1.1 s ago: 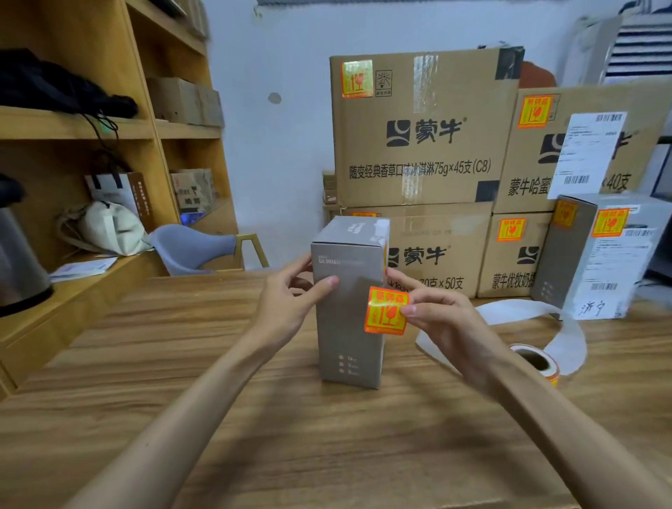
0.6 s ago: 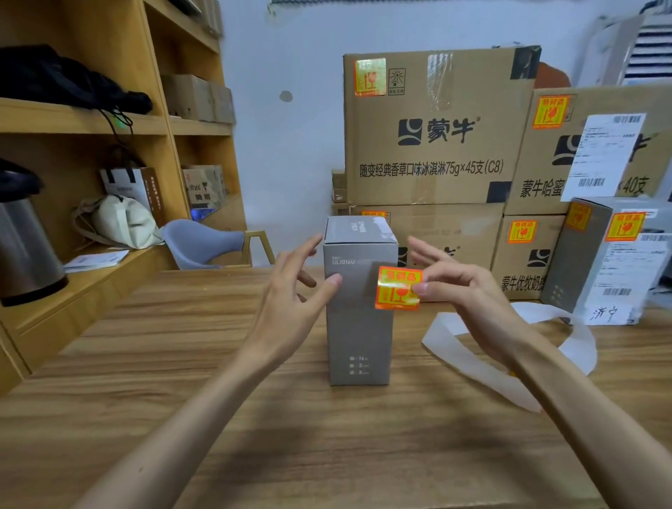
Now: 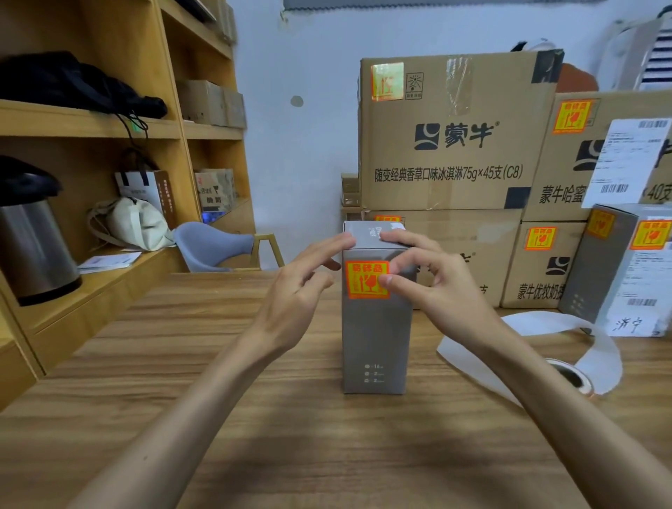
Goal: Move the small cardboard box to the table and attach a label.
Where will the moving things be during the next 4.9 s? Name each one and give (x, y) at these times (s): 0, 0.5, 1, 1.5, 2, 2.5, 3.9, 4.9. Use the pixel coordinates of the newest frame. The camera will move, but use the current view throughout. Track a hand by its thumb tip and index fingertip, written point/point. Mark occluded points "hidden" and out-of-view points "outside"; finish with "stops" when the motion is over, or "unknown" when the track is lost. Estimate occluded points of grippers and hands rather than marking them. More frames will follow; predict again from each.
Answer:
small gray cardboard box: (376, 310) (377, 310) (376, 310) (376, 309) (378, 310) (377, 308) (377, 307) (376, 294)
orange and yellow fragile sticker: (368, 279) (368, 274) (365, 274) (365, 273) (366, 272) (364, 270) (364, 270) (335, 250)
left hand: (330, 269)/(355, 239) (351, 270)/(356, 239) (352, 264)/(356, 239) (352, 263)/(354, 240) (355, 254)/(355, 243) (366, 285)/(355, 241) (347, 268)/(354, 239) (376, 321)/(337, 284)
right hand: (382, 282)/(389, 284) (381, 275)/(386, 280) (380, 273)/(383, 278) (382, 273)/(407, 248) (379, 254)/(392, 247) (371, 287)/(387, 244) (383, 272)/(387, 248) (409, 281)/(405, 272)

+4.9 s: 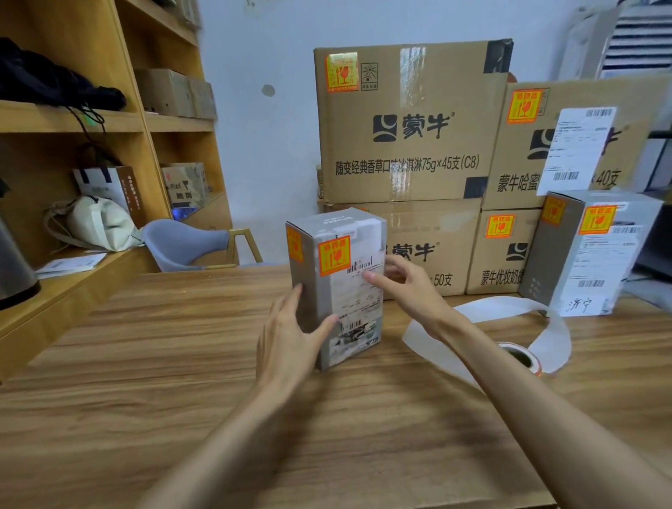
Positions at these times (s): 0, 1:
small gray cardboard box: (338, 288) (480, 262)
orange and yellow fragile sticker: (295, 246) (442, 221)
left hand: (337, 315)/(300, 279) (460, 280)/(440, 246)
right hand: (370, 274)/(367, 264) (504, 259)/(506, 248)

